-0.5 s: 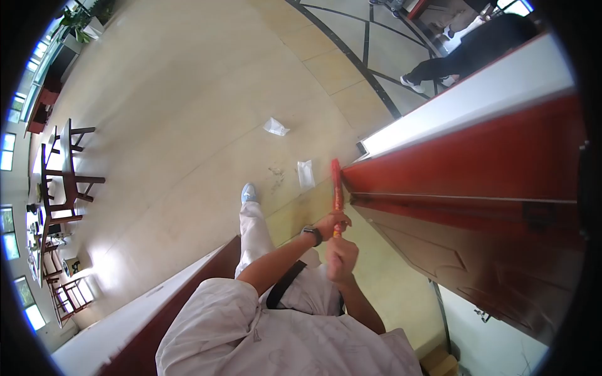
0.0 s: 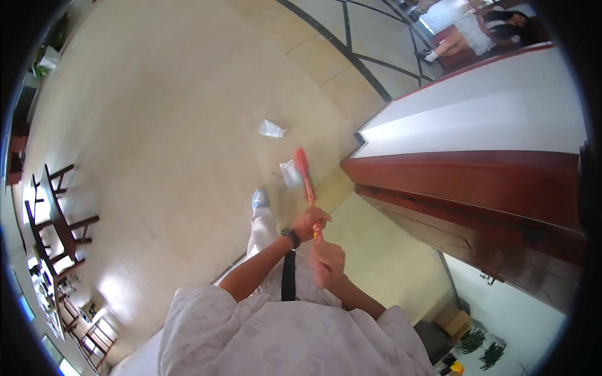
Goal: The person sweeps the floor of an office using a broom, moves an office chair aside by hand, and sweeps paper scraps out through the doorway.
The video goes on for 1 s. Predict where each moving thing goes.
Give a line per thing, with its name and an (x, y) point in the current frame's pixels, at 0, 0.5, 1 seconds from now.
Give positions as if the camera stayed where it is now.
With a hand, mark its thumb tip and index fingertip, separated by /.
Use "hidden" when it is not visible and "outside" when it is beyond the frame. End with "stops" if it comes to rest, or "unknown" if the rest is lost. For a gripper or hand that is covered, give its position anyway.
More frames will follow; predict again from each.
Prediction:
red broom with patterned handle: (309, 193) (318, 131) (275, 105)
flat white paper scrap: (291, 174) (296, 159) (300, 148)
left hand: (322, 223)/(328, 219) (312, 168)/(326, 162) (268, 133)/(273, 133)
right hand: (312, 262)/(318, 265) (330, 207)/(331, 216) (272, 144)/(266, 149)

